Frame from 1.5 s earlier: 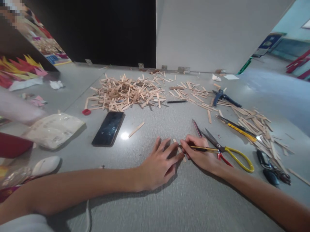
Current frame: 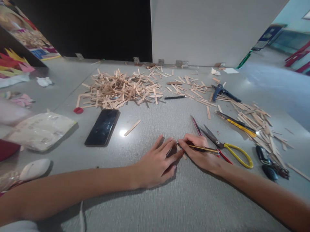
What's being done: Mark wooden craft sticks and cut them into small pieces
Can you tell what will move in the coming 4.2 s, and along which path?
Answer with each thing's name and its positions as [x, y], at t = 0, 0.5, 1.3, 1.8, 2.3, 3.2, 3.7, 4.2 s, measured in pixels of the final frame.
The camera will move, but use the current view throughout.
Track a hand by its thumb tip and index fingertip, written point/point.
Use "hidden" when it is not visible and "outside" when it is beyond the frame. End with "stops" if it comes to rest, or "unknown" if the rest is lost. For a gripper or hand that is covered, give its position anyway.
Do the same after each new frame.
slim yellow craft knife: [199, 148] [199, 150] [199, 152] [202, 146] [204, 145] stops
wooden craft stick: [179, 148] [178, 147] [178, 148] [180, 150] [181, 155] [180, 145] [178, 150] [174, 143]
left hand: [175, 166]/[184, 152] [170, 165]/[178, 155] [169, 163]/[176, 152] [169, 163]/[173, 155] [177, 179]/[176, 182] [165, 157]/[179, 148] [167, 144]/[168, 149] [162, 139]/[165, 143]
right hand: [176, 138]/[186, 150] [177, 141]/[189, 151] [179, 141]/[188, 152] [183, 134]/[188, 149] [184, 133]/[186, 141] [188, 129]/[188, 139] stops

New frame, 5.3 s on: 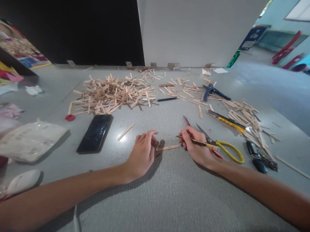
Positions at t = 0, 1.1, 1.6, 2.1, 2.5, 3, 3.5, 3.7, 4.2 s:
slim yellow craft knife: [198, 142] [197, 142] [198, 142] [193, 149] [192, 148] [191, 148] [193, 151] [193, 155] [193, 156]
left hand: [149, 144]/[159, 137] [163, 157]/[175, 155] [160, 155]/[171, 152] [159, 162]/[172, 155] [161, 163]/[172, 155] [160, 161]/[174, 154] [164, 167]/[170, 156] [165, 166]/[170, 154] [166, 165]/[169, 152]
right hand: [179, 130]/[181, 140] [179, 130]/[180, 140] [179, 130]/[180, 141] [170, 143]/[178, 154] [169, 143]/[178, 153] [170, 142]/[182, 153] [172, 144]/[183, 154] [172, 147]/[182, 157] [173, 148]/[182, 158]

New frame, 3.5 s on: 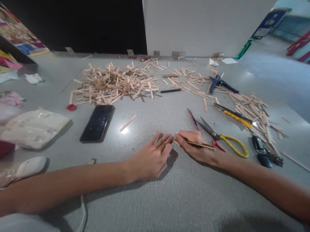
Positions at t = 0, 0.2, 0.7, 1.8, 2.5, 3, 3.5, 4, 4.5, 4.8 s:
slim yellow craft knife: [196, 144] [196, 148] [197, 148] [198, 143] [196, 143] [196, 146] [198, 147] [198, 148] [203, 148] [198, 145]
left hand: [166, 158]/[173, 148] [167, 158]/[172, 147] [168, 156]/[172, 144] [165, 155]/[173, 144] [164, 157]/[176, 145] [165, 160]/[173, 146] [166, 160]/[175, 143] stops
right hand: [176, 136]/[185, 147] [175, 140]/[185, 149] [176, 141]/[185, 151] [178, 134]/[186, 146] [175, 136]/[188, 144] [176, 138]/[184, 149] [177, 139]/[187, 149] [178, 139]/[188, 149] [183, 134]/[188, 148] [177, 135]/[188, 148]

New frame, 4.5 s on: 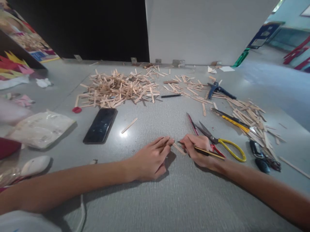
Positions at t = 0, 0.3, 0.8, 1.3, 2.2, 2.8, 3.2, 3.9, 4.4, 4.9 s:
slim yellow craft knife: [201, 150] [196, 148] [195, 147] [195, 147] [195, 152] [196, 151] [198, 148] [192, 157] [194, 143] [185, 135]
wooden craft stick: [177, 147] [176, 145] [175, 144] [176, 144] [176, 146] [176, 147] [178, 147] [173, 138] [171, 137] [166, 133]
left hand: [163, 164]/[175, 145] [163, 165]/[174, 147] [163, 164]/[174, 149] [164, 162]/[173, 152] [168, 163]/[175, 145] [167, 162]/[175, 144] [163, 159]/[176, 146] [165, 138]/[163, 145] [162, 135]/[156, 150] [160, 131]/[158, 144]
right hand: [181, 137]/[186, 151] [176, 137]/[186, 150] [176, 139]/[186, 149] [175, 140]/[186, 148] [176, 144]/[183, 154] [178, 143]/[187, 154] [179, 139]/[184, 152] [179, 149]/[171, 149] [179, 141]/[175, 143] [180, 135]/[181, 139]

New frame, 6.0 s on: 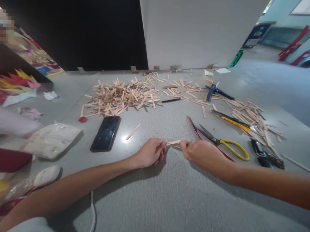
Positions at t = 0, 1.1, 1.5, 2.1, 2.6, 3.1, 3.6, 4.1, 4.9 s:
slim yellow craft knife: [182, 145] [178, 144] [181, 142] [178, 144] [178, 141] [175, 140] [177, 150] [173, 151] [183, 138]
wooden craft stick: [172, 143] [170, 141] [171, 140] [171, 141] [169, 139] [167, 138] [171, 137] [171, 139] [177, 127]
left hand: [168, 143]/[163, 154] [168, 144]/[162, 155] [167, 141]/[163, 153] [166, 144]/[163, 154] [167, 144]/[163, 155] [168, 141]/[162, 154] [167, 138]/[162, 152] [167, 145]/[161, 153] [161, 139]/[166, 129]
right hand: [193, 145]/[188, 147] [186, 140]/[182, 143] [195, 144]/[183, 139] [191, 142]/[188, 147] [187, 140]/[184, 144] [187, 140]/[182, 144] [171, 150]/[177, 160] [169, 148]/[175, 156] [175, 140]/[184, 151]

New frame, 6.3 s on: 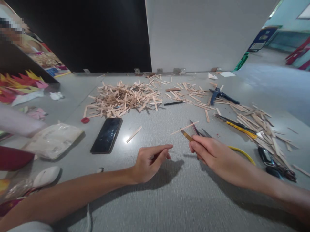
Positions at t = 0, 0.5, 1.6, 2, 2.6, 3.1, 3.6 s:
slim yellow craft knife: [191, 139] [190, 141] [189, 146] [184, 170] [187, 151] [192, 157] [179, 150]
wooden craft stick: [184, 128] [183, 130] [180, 135] [170, 158] [178, 140] [174, 144] [167, 140]
left hand: [168, 151]/[174, 149] [160, 142]/[170, 141] [175, 177]/[188, 179] [170, 176]/[195, 192] [172, 160]/[168, 161] [169, 146]/[163, 165] [170, 147]/[166, 159]
right hand: [189, 142]/[193, 155] [188, 143]/[191, 156] [187, 148]/[190, 162] [178, 172]/[184, 193] [184, 153]/[189, 166] [185, 158]/[184, 163] [180, 155]/[184, 167]

